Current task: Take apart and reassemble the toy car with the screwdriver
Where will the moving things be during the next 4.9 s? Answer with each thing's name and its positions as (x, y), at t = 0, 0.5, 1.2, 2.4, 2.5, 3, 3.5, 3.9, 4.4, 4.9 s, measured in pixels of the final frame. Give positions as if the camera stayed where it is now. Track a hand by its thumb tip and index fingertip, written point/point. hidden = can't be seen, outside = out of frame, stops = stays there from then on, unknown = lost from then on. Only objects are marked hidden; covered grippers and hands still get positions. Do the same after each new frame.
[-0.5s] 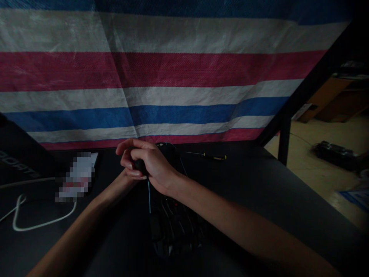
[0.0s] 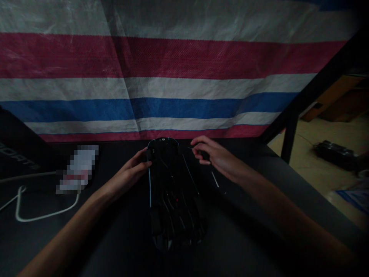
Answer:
black toy car chassis: (173, 192) (173, 192) (175, 194) (206, 186) (226, 187) (224, 192) (223, 188) stops
blue toy car body shell: hidden hidden (153, 200) (172, 195) stops
left hand: (151, 162)/(152, 149) (154, 164)/(157, 155) (154, 165)/(155, 149) (157, 164)/(154, 154) stops
right hand: (194, 148)/(191, 145) (194, 164)/(186, 162) (144, 153)/(158, 136) (188, 156)/(186, 155) (207, 153)/(203, 159) (227, 170)/(220, 166) stops

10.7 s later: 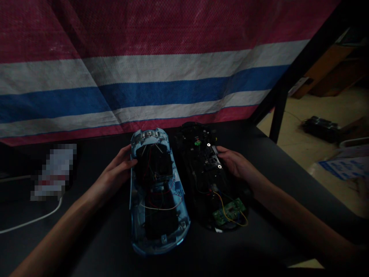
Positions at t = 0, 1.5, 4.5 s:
black toy car chassis: (209, 175) (210, 175) (224, 185)
right hand: (215, 156)/(209, 150) (216, 156)/(208, 150) (244, 168)/(210, 165)

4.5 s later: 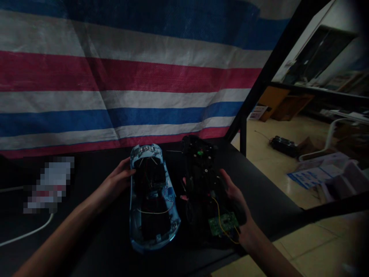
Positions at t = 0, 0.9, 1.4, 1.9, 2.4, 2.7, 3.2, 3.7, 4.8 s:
black toy car chassis: (208, 189) (173, 186) (143, 211) (150, 206) (150, 198) (151, 191) stops
blue toy car body shell: (152, 196) (153, 196) (140, 216) (141, 214) hidden hidden hidden hidden hidden
left hand: (135, 169)/(137, 159) (134, 172)/(138, 159) (134, 177)/(136, 160) (131, 169)/(137, 160) (133, 172)/(137, 162) stops
right hand: (219, 172)/(195, 172) (170, 148)/(171, 140) (123, 183)/(146, 161) (125, 183)/(148, 163) (163, 168)/(159, 151) (164, 168)/(163, 154) (186, 156)/(184, 156) (187, 178)/(190, 176) (167, 178)/(168, 178)

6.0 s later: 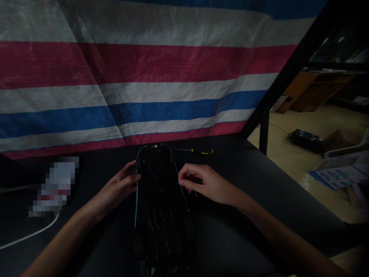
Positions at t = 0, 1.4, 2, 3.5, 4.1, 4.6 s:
left hand: (140, 174)/(142, 162) (134, 173)/(137, 160) (135, 175)/(138, 162) (104, 163)/(92, 152) (132, 166)/(128, 155) (133, 168)/(132, 157)
right hand: (179, 185)/(181, 184) (213, 190)/(211, 191) (177, 190)/(178, 190) (167, 186)/(170, 184) (165, 183)/(170, 180) (164, 184)/(170, 179)

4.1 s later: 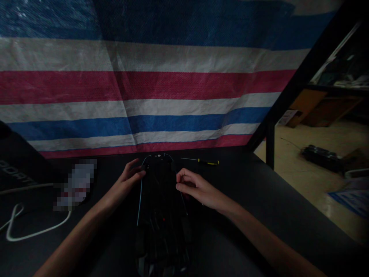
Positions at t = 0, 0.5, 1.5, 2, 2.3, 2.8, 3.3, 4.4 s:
black-handled screwdriver: hidden hidden (202, 166) (196, 170) (194, 171) (189, 173) hidden hidden
left hand: (145, 170)/(140, 160) (146, 172)/(144, 162) (147, 177)/(149, 166) stops
right hand: (175, 187)/(179, 185) (174, 189)/(179, 185) (206, 166)/(216, 154) (200, 173)/(208, 161) (198, 176)/(205, 164) (188, 179)/(181, 170) (170, 169)/(172, 169) (177, 174)/(172, 173)

